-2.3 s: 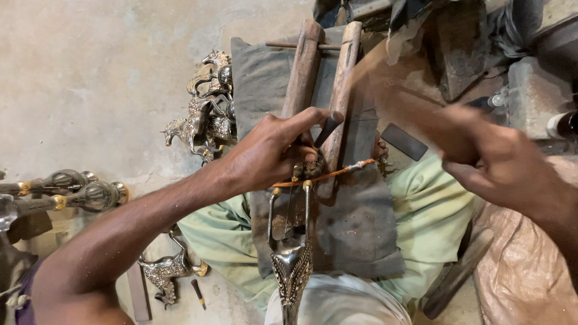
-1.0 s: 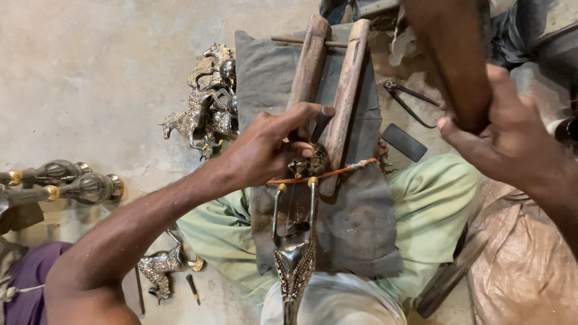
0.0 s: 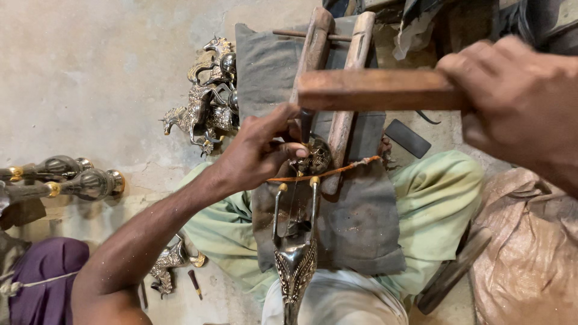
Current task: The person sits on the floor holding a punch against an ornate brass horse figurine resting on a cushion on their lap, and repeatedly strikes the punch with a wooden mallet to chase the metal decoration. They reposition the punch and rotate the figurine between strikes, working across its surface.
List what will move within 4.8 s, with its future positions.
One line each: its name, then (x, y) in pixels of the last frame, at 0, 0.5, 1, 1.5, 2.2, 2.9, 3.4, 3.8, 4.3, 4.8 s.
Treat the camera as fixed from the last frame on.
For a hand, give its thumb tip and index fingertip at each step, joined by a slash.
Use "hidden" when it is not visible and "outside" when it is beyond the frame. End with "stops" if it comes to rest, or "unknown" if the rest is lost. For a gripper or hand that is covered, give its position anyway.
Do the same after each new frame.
wooden mallet stick: (384, 90) (378, 93) (379, 83) (372, 71) (364, 124) (462, 103) (421, 125) (418, 122) (462, 70) (418, 100)
dark metal punch: (306, 126) (298, 130) (296, 126) (289, 126) (275, 117) (353, 127) (346, 125) (340, 125) (334, 120) (329, 115)
left hand: (306, 146)/(312, 114) (300, 147)/(302, 114) (299, 147)/(299, 115) (296, 147)/(293, 118) (289, 141)/(284, 106) (325, 142)/(358, 115) (327, 146)/(346, 116) (326, 146)/(347, 112) (321, 146)/(337, 109) (319, 146)/(332, 102)
right hand: (466, 103)/(448, 62) (461, 98)/(441, 57) (461, 90)/(440, 52) (461, 88)/(445, 39) (456, 130)/(435, 93) (422, 167)/(442, 137) (429, 172)/(443, 143) (432, 169)/(443, 137) (438, 152)/(463, 116) (447, 145)/(458, 105)

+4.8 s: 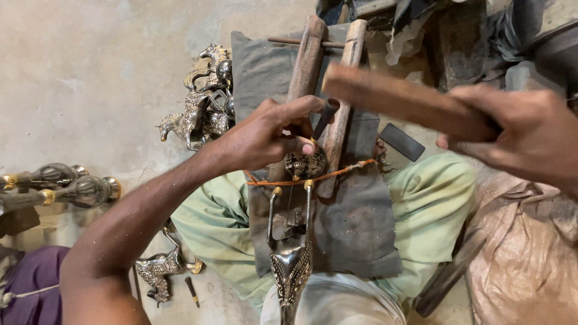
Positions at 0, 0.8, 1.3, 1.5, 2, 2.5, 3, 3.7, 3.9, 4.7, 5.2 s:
wooden mallet stick: (411, 104) (412, 86) (404, 50) (404, 54) (413, 16) (421, 70) (397, 142) (379, 155) (392, 146) (381, 90) (443, 34)
dark metal punch: (324, 119) (321, 118) (314, 115) (312, 114) (315, 111) (277, 129) (280, 172) (256, 165) (250, 132) (303, 127) (310, 129)
ornate brass horse figurine on a ball: (291, 263) (291, 263) (291, 263) (291, 263) (291, 263) (291, 263) (295, 260) (297, 269) (296, 273) stops
left hand: (315, 150)/(327, 107) (322, 147)/(327, 92) (317, 148)/(321, 95) (316, 146)/(318, 95) (320, 144)/(323, 101) (288, 160)/(299, 148) (304, 198)/(316, 174) (273, 188)/(276, 177) (271, 159)/(268, 143) (301, 151)/(296, 109) (298, 159)/(305, 113)
right hand: (440, 148)/(449, 108) (464, 120)/(457, 74) (457, 105)/(439, 66) (458, 105)/(446, 52) (468, 91)/(464, 36) (444, 137)/(455, 88) (390, 192)/(398, 161) (376, 206)/(388, 170) (382, 195)/(391, 167) (437, 107)/(428, 67) (481, 84)/(451, 55)

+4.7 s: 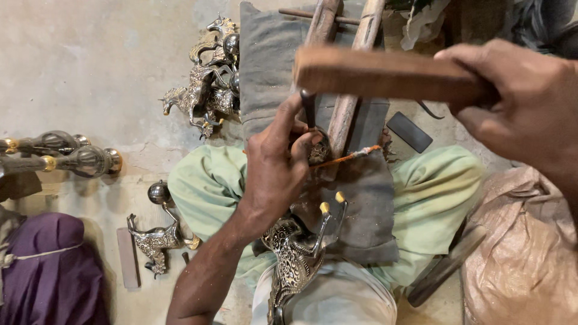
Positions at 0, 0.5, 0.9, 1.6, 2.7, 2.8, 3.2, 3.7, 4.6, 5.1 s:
wooden mallet stick: (393, 76) (465, 18) (445, 35) (507, 16) (448, 70) (423, 94) (430, 105) (439, 106) (385, 223) (398, 135)
dark metal punch: (309, 109) (316, 112) (321, 110) (324, 112) (333, 114) (333, 118) (335, 118) (342, 119) (285, 113) (312, 130)
ornate brass horse figurine on a ball: (293, 259) (293, 259) (293, 259) (293, 259) (293, 259) (293, 259) (293, 259) (293, 259) (304, 232) (304, 230)
left hand: (306, 134)/(303, 89) (302, 142)/(313, 94) (303, 145)/(311, 95) (304, 145)/(316, 96) (303, 145)/(323, 94) (303, 148)/(325, 97) (302, 145)/(330, 95) (316, 143)/(340, 101) (308, 141)/(289, 101) (308, 139)/(310, 113)
right hand: (450, 97)/(445, 53) (499, 74)/(471, 42) (488, 71)/(481, 23) (472, 74)/(481, 17) (492, 111)/(490, 66) (499, 119)/(496, 73) (506, 136)/(502, 88) (500, 148)/(510, 111) (367, 271)/(362, 216) (403, 182)/(431, 148)

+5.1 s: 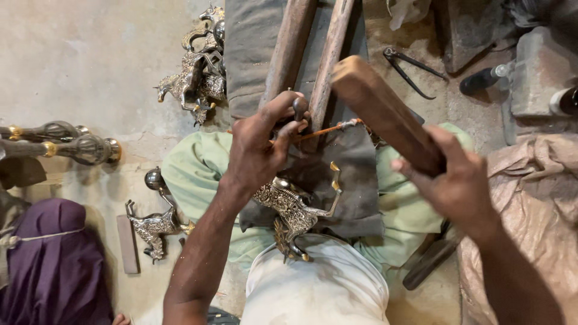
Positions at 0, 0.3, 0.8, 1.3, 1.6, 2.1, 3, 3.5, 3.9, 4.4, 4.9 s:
wooden mallet stick: (390, 117) (366, 102) (342, 89) (355, 89) (396, 80) (450, 77) (466, 64) (422, 104) (425, 102) (450, 22) (505, 19)
dark metal punch: (300, 110) hidden hidden hidden (314, 104) (316, 103) (325, 105) (330, 105) (315, 97) (329, 101) (334, 99)
left hand: (297, 121)/(296, 92) (293, 122)/(298, 100) (298, 121)/(298, 104) (291, 119)/(304, 92) (287, 122)/(307, 94) (287, 122)/(314, 85) (292, 128)/(327, 88) (297, 127)/(334, 86) (309, 112)/(317, 76) (301, 126)/(325, 87) (304, 122)/(332, 81)
right hand: (396, 165)/(423, 129) (413, 115)/(428, 85) (407, 111)/(400, 68) (418, 103)/(418, 71) (423, 105)/(426, 93) (444, 110)/(455, 101) (450, 119)/(466, 128) (460, 125)/(473, 118) (456, 139)/(476, 112) (443, 73)/(457, 58) (434, 91)/(458, 75)

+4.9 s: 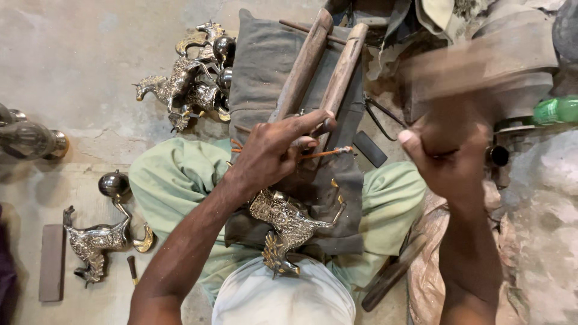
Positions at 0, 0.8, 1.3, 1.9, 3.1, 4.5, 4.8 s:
wooden mallet stick: (456, 90) (405, 103) (379, 132) (361, 91) (463, 48) (391, 97) (419, 78)
dark metal punch: (322, 127) (329, 130) (304, 111) (299, 119) (298, 126) (303, 125) (308, 124)
left hand: (290, 144)/(325, 112) (295, 143)/(334, 117) (301, 133)/(309, 110) (290, 135)/(291, 98) (287, 141)/(291, 113) (287, 141)/(296, 107) (291, 144)/(302, 108)
right hand: (402, 134)/(422, 124) (412, 144)/(423, 125) (425, 158)/(426, 129) (426, 100)/(420, 69) (446, 77)/(446, 60) (450, 86)/(452, 77) (452, 99)/(453, 78)

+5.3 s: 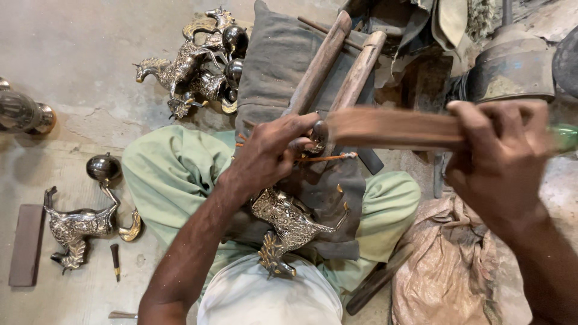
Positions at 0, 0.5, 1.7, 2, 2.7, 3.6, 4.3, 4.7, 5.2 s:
wooden mallet stick: (406, 129) (413, 87) (421, 75) (403, 111) (407, 122) (381, 83) (475, 47) (393, 58) (387, 100)
dark metal punch: (318, 131) (303, 114) (308, 119) (311, 121) (320, 128) (298, 110) (298, 110) (302, 113) (306, 119)
left hand: (286, 146)/(316, 114) (304, 133)/(304, 101) (294, 136)/(305, 102) (292, 135)/(310, 104) (304, 138)/(322, 117) (303, 129)/(298, 96) (304, 130)/(298, 96) (304, 132)/(302, 98) (301, 135)/(310, 110)
right hand: (462, 127)/(457, 111) (433, 137)/(452, 99) (468, 108)/(481, 100) (466, 127)/(476, 111) (470, 153)/(486, 133) (465, 111)/(438, 72) (448, 100)/(448, 34) (479, 112)/(456, 77) (470, 143)/(470, 88)

